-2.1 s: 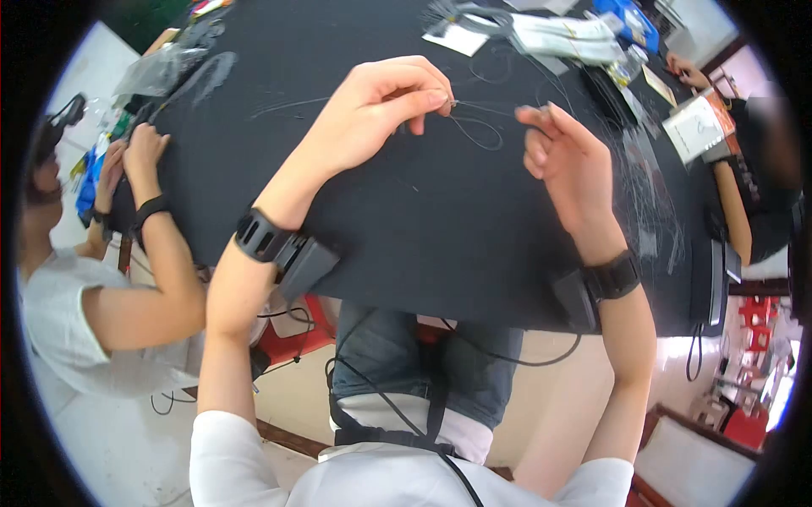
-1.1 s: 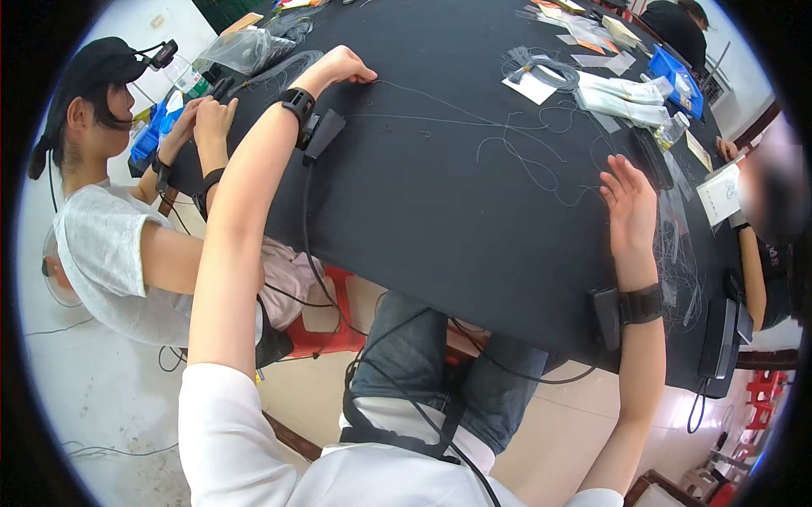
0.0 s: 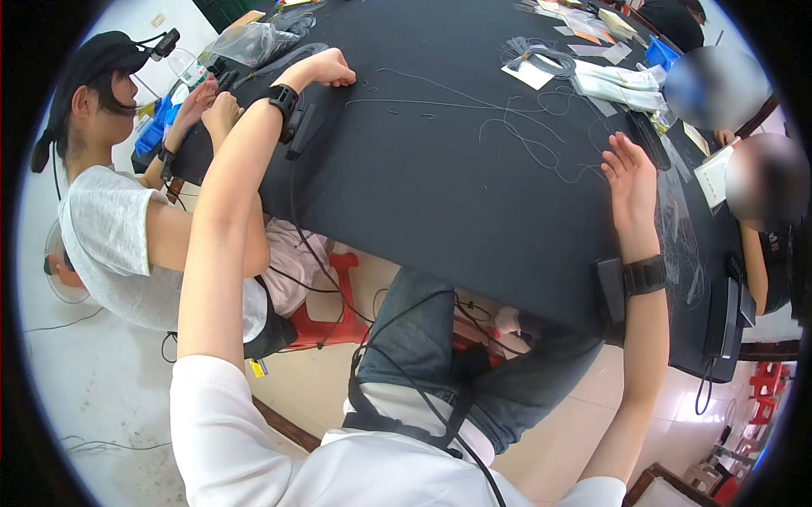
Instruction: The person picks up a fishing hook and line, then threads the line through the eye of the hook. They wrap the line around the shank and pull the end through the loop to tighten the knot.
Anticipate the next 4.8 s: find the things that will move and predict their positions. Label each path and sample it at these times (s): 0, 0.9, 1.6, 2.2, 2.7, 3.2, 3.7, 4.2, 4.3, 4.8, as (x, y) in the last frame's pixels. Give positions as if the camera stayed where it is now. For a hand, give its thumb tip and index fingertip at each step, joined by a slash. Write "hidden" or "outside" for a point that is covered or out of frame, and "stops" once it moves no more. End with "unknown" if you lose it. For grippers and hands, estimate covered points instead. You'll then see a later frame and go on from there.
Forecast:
thin gray fishing line: hidden hidden hidden (657, 226) (676, 213) (730, 199) (657, 151) (583, 165) stops
left hand: (353, 80)/(346, 84) (508, 147)/(504, 142) (531, 100)/(541, 151) (538, 111)/(548, 119) (544, 129)/(549, 122) (542, 129)/(549, 120) (554, 125)/(577, 126) (543, 102)/(572, 107) (542, 100)/(569, 106) (556, 134)/(562, 160)
right hand: (628, 139)/(616, 133) (660, 137)/(647, 128) (691, 258)/(692, 256) (665, 225)/(669, 225) (680, 219)/(683, 221) (775, 166)/(765, 155) (670, 94)/(665, 102) (588, 109)/(589, 120) (587, 114)/(588, 126) (609, 158)/(606, 142)

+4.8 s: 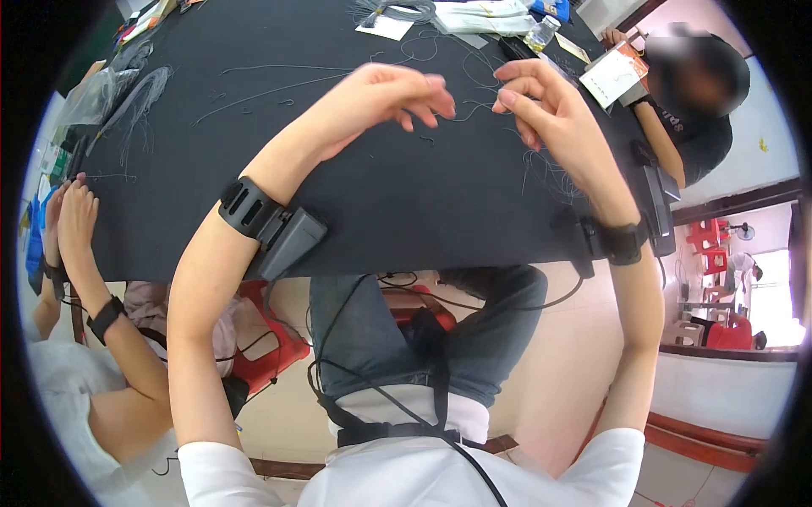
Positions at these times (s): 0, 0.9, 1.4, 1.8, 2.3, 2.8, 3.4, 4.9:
thin gray fishing line: (476, 103) (425, 127) (418, 127) (409, 121) (433, 104) (424, 108) (432, 121) (429, 135)
left hand: (441, 84)/(450, 109) (389, 32)/(416, 51) (372, 21)/(401, 40) outside/(339, 23) (397, 71)/(398, 85) (418, 112)/(411, 124) (423, 125)/(422, 118) (418, 127)/(417, 136)
right hand: (506, 94)/(497, 78) (476, 156)/(473, 142) (511, 180)/(501, 175) (519, 189)/(510, 186) (470, 104)/(459, 91) (438, 113)/(429, 116) (441, 121)/(433, 126) (445, 134)/(439, 135)

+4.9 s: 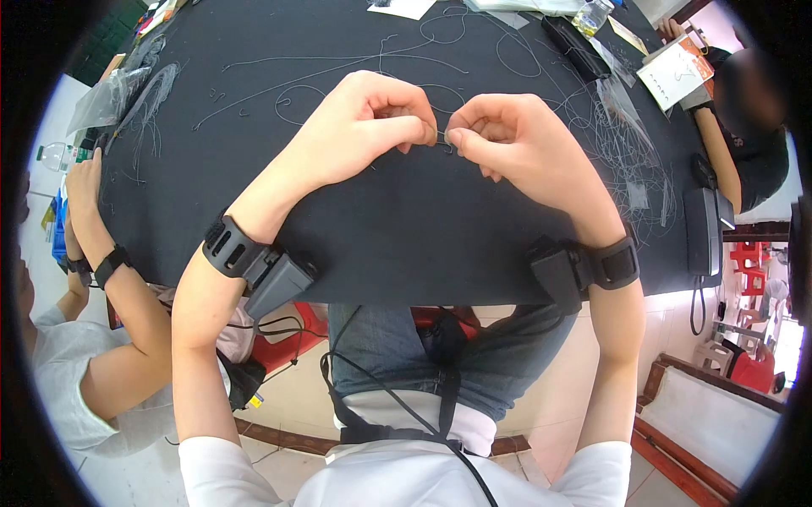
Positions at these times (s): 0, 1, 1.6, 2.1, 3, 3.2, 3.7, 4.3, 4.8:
thin gray fishing line: (440, 139) (421, 121) (443, 128) (441, 106) (435, 108) (436, 109) (435, 114) (441, 113) (433, 113)
small dark fishing hook: (450, 152) (448, 146) (444, 100) (439, 99) (439, 110) (440, 110) (441, 120) (448, 114) (435, 114)
left hand: (425, 130)/(426, 140) (406, 121)/(401, 126) (426, 127)/(424, 130) (431, 113)/(434, 108) (420, 106)/(430, 115) (420, 108)/(430, 119) (418, 104)/(429, 119) (425, 110)/(429, 123) (421, 115)/(433, 129)
right hand: (460, 140)/(455, 139) (454, 145)/(454, 141) (453, 101)/(435, 93) (454, 92)/(441, 93) (450, 110)/(443, 110) (455, 110)/(448, 112) (454, 121)/(448, 119) (461, 117)/(456, 115) (451, 117)/(447, 106)

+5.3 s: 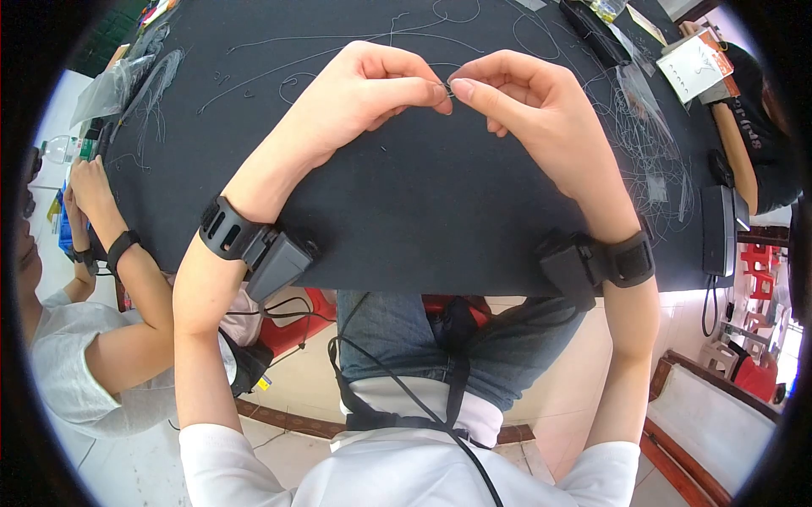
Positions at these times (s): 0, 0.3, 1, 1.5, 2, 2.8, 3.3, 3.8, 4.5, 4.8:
thin gray fishing line: (448, 87) (452, 87) (453, 86) (452, 86) (456, 80) (459, 73) (457, 74) (457, 82) (525, 189) (536, 232)
small dark fishing hook: (450, 89) (457, 82) (463, 84) (457, 87) (459, 88) (461, 83) (459, 86) (459, 88) (535, 191) (542, 234)
left hand: (439, 92)/(445, 108) (436, 89)/(440, 104) (429, 87)/(437, 103) (435, 85)/(445, 98) (442, 87)/(448, 88) (445, 79)/(454, 88) (442, 78)/(453, 85) (442, 78)/(448, 85) (497, 193)/(506, 185) (510, 233)/(516, 225)
right hand: (465, 89)/(458, 87) (474, 83)/(467, 79) (475, 82)/(466, 77) (472, 82)/(462, 78) (472, 80)/(464, 76) (475, 74)/(465, 71) (472, 76)/(465, 76) (475, 78)/(462, 87) (442, 127)/(410, 133) (433, 121)/(404, 115)

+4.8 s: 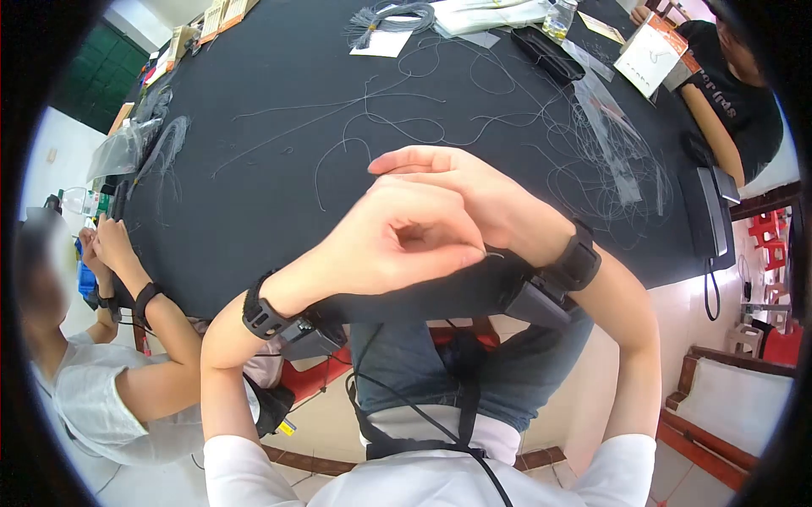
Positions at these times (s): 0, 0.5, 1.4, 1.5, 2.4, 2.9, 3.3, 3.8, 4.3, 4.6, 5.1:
thin gray fishing line: (491, 253) (470, 140) (496, 130) (496, 130) (452, 177) (454, 186) (456, 190) (451, 183) (449, 175) (450, 180) (448, 182)
small dark fishing hook: (494, 255) (474, 217) (462, 220) (461, 215) (457, 192) (458, 199) (459, 201) (452, 189) (453, 192) (453, 193) (448, 186)
left hand: (466, 258)/(470, 251) (463, 221)/(461, 224) (454, 220)/(451, 225) (453, 212)/(450, 218) (437, 197)/(441, 187) (438, 206)/(445, 196) (436, 205)/(446, 196) (430, 193)/(441, 184) (429, 192)/(442, 183) (424, 198)/(438, 186) (424, 192)/(433, 183)
right hand: (394, 178)/(375, 174) (517, 63)/(508, 53) (566, 53)/(565, 46) (566, 51)/(566, 43) (471, 179)/(458, 145) (472, 187)/(461, 158) (470, 191)/(460, 163) (468, 182)/(460, 182) (470, 179)/(462, 181) (470, 180)/(460, 183) (466, 185)/(463, 187)

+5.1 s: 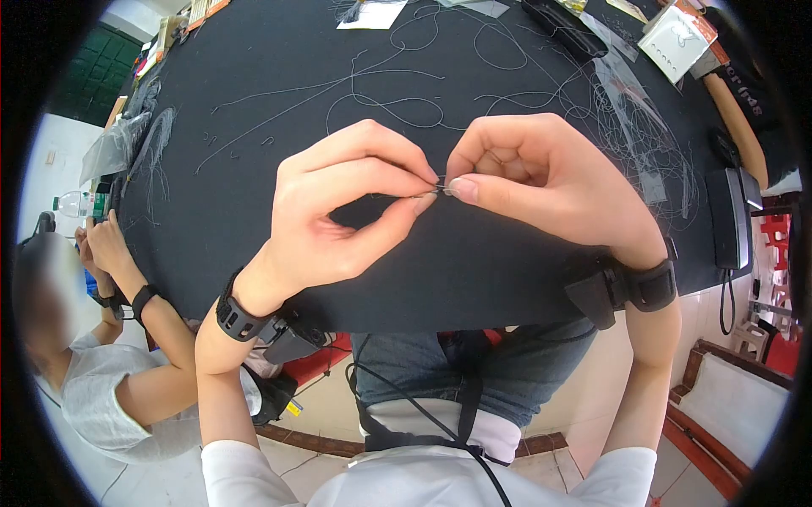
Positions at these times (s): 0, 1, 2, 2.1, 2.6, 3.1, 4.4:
thin gray fishing line: (440, 186) (450, 197) (430, 184) (432, 181) (446, 189) (424, 168) (447, 193)
small dark fishing hook: (440, 191) (445, 212) (425, 176) (427, 179) (448, 201) (423, 160) (455, 197)
left hand: (411, 198)/(420, 189) (419, 217)/(424, 217) (410, 186)/(401, 180) (412, 190)/(406, 184) (429, 206)/(428, 203) (405, 166)/(407, 164) (434, 205)/(439, 195)
right hand: (461, 191)/(460, 190) (470, 180)/(468, 179) (451, 200)/(456, 198) (454, 196)/(458, 193) (456, 171)/(461, 173) (441, 185)/(442, 183) (452, 179)/(445, 185)

